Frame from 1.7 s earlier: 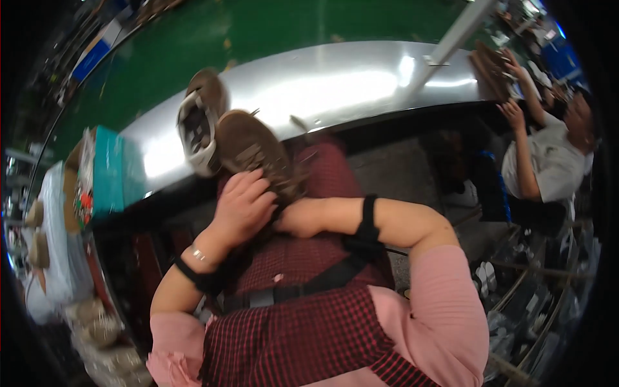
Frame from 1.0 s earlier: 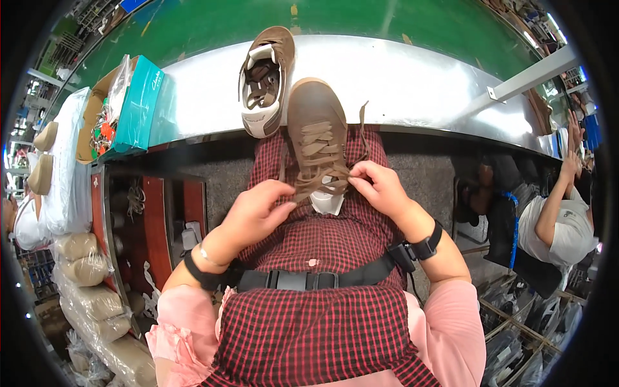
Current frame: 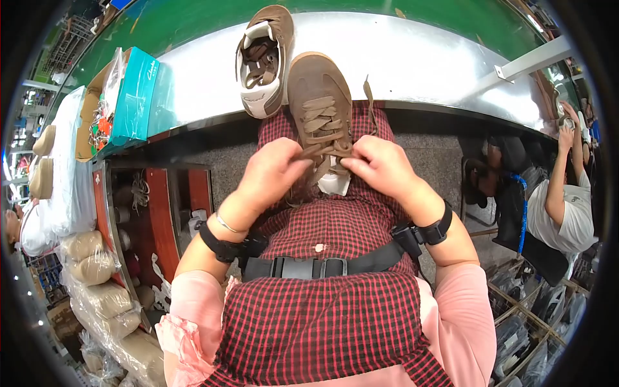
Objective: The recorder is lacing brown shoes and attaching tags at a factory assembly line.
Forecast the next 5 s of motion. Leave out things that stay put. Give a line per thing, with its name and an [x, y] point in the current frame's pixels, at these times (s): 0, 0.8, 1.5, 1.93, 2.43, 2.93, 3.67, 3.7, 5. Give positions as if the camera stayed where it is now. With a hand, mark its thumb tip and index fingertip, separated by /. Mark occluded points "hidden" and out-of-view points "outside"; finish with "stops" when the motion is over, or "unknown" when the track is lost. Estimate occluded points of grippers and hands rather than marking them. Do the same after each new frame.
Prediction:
left hand: [305, 162]/[296, 156] [313, 196]/[301, 184] [341, 248]/[335, 237] [316, 172]/[317, 167] [225, 158]/[222, 150] [334, 98]/[334, 74] [310, 175]/[310, 164] [308, 171]/[307, 162] [304, 146]/[298, 140]
right hand: [348, 162]/[360, 156] [326, 123]/[324, 101] [343, 210]/[336, 199] [352, 183]/[356, 174] [357, 206]/[363, 197] [349, 242]/[377, 233] [380, 186]/[376, 179] [378, 189]/[375, 184] [368, 221]/[374, 215]

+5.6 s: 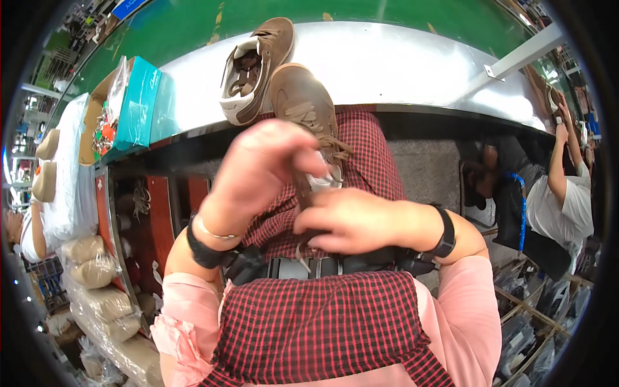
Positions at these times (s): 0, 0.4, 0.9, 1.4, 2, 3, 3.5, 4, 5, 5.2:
left hand: [291, 135]/[308, 156] [289, 157]/[309, 161] [317, 195]/[315, 195] [325, 216]/[320, 205] [329, 218]/[326, 211] [324, 199]/[321, 196] [325, 199]/[321, 192] [324, 208]/[321, 191] [309, 174]/[313, 165] [308, 169]/[310, 150]
right hand: [318, 242]/[304, 228] [318, 207]/[312, 199] [325, 215]/[319, 206] [332, 144]/[334, 138] [329, 159]/[333, 155] [327, 158]/[330, 154] [326, 162]/[323, 156] [328, 162]/[325, 155] [329, 158]/[313, 134] [325, 159]/[310, 135]

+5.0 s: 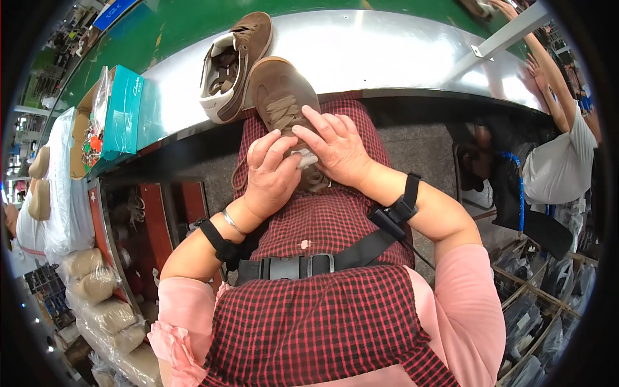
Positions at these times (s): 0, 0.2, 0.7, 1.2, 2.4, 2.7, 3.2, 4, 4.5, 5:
left hand: [296, 169]/[300, 158] [295, 163]/[295, 143] [285, 154]/[282, 119] [279, 180]/[283, 170] [278, 149]/[269, 148] [284, 151]/[277, 149] [292, 166]/[291, 153] [242, 172]/[236, 177] [195, 140]/[202, 148] [278, 271]/[289, 266]
right hand: [316, 150]/[297, 127] [312, 152]/[294, 128] [321, 148]/[306, 135] [347, 167]/[341, 163] [330, 131]/[339, 139] [329, 134]/[336, 141] [323, 165]/[337, 158] [377, 137]/[380, 132] [394, 110]/[382, 121] [426, 244]/[424, 236]

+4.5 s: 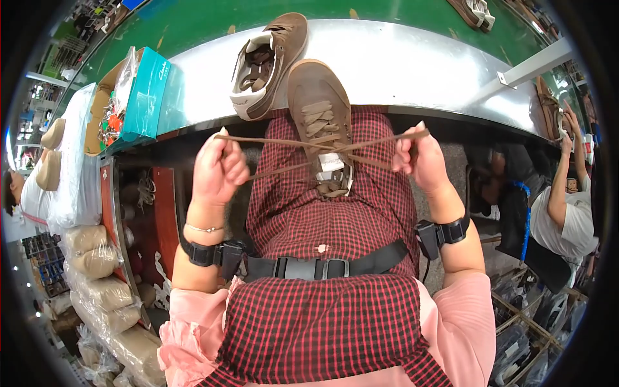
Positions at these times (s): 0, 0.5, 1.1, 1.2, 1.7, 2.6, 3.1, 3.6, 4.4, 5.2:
brown lace-up sneaker: [321, 126] [324, 127] [317, 126] [318, 123] [319, 124] [351, 95] [337, 51] [340, 50] [329, 59] [348, 56]
left hand: [219, 134]/[226, 143] [297, 275]/[305, 270] [315, 279]/[318, 272] [256, 143]/[283, 146] [330, 210]/[328, 201] [362, 181]/[357, 169] [362, 83]/[341, 82] [329, 64]/[333, 48] [320, 54]/[315, 44] [342, 68]/[334, 50]
right hand: [418, 128]/[406, 138] [437, 263]/[436, 255] [326, 217]/[322, 208] [336, 209]/[337, 202] [349, 165]/[351, 161] [353, 157]/[350, 147] [357, 53]/[354, 48] [343, 54]/[342, 41] [347, 71]/[336, 37] [366, 67]/[360, 45]

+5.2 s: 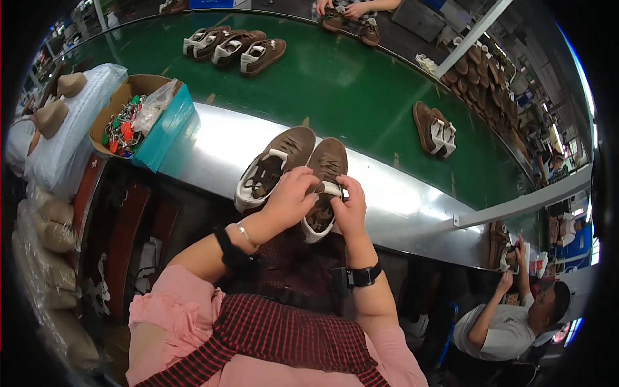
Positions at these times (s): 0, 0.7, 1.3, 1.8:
left hand: [315, 199]/[316, 182] [329, 232]/[322, 216] [324, 194]/[324, 188] [322, 197]/[321, 193]
right hand: [334, 198]/[337, 179] [328, 207]/[337, 191] [327, 211]/[336, 199] [329, 209]/[337, 198]

